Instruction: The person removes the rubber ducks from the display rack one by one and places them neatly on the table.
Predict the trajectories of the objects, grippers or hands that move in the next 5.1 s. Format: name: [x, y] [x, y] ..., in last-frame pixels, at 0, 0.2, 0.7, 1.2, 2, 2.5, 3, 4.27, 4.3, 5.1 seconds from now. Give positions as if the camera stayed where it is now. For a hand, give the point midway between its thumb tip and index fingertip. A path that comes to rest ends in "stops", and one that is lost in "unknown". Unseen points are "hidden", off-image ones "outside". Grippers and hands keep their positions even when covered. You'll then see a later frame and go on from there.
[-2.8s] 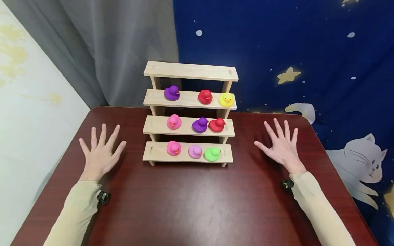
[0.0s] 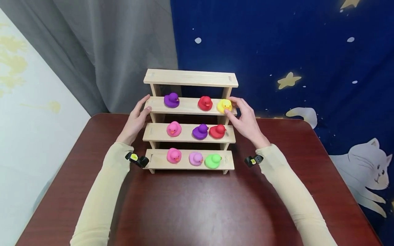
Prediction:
yellow rubber duck: [225, 106] [225, 106] [226, 107] [235, 106] [249, 112] [246, 120] [245, 126] [247, 135] stops
right hand: [223, 104] [223, 105] [224, 105] [234, 104] [247, 111] [245, 120] [244, 127] [247, 137] [247, 137] [250, 132]

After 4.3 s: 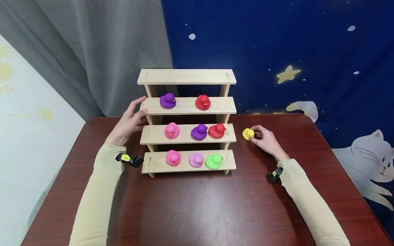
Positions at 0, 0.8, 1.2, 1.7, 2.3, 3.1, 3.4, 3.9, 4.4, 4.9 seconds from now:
red rubber duck: [203, 103] [203, 103] [203, 103] [203, 103] [203, 103] [203, 103] [203, 103] [203, 102] [207, 103] [221, 102]
right hand: [247, 134] [250, 130] [247, 126] [246, 119] [234, 106] [211, 98] [203, 97] [200, 101] [204, 101] [219, 100]

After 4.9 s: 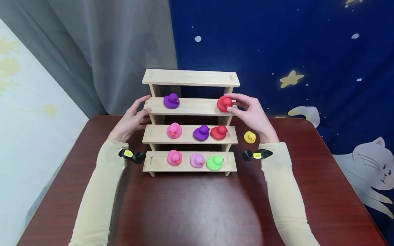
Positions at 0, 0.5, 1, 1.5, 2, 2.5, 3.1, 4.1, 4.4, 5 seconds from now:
red rubber duck: [224, 104] [241, 109] [254, 113] [260, 117] [263, 121] [267, 125] [265, 132] [262, 138] stops
right hand: [222, 102] [239, 107] [253, 111] [259, 115] [261, 119] [268, 123] [265, 130] [262, 137] [262, 136] [262, 129]

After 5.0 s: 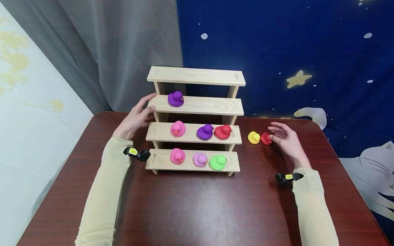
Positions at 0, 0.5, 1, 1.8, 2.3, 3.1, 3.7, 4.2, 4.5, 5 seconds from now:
right hand: [267, 129] [260, 125] [253, 120] [237, 111] [219, 109] [193, 105] [176, 93] [175, 96] [175, 96] [175, 99]

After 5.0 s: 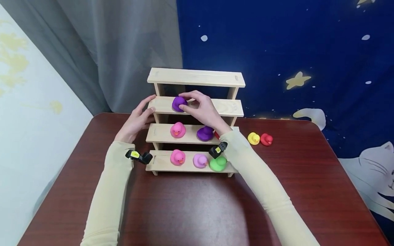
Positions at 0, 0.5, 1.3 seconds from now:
purple rubber duck: [179, 104] [185, 107] [224, 109]
right hand: [175, 101] [181, 106] [222, 109]

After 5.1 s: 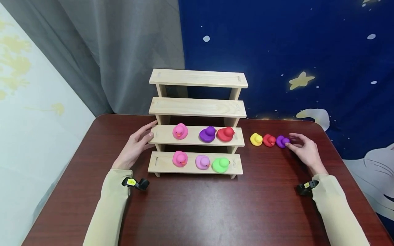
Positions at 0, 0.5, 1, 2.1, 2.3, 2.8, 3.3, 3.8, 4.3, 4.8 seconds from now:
red rubber duck: [225, 135] [225, 135] [225, 135] [225, 135] [225, 135] [224, 134] [226, 134] [234, 133] [244, 133] [255, 134]
right hand: [285, 139] [278, 131] [265, 128] [230, 127] [225, 129] [225, 132] [226, 132] [234, 132] [245, 132] [256, 133]

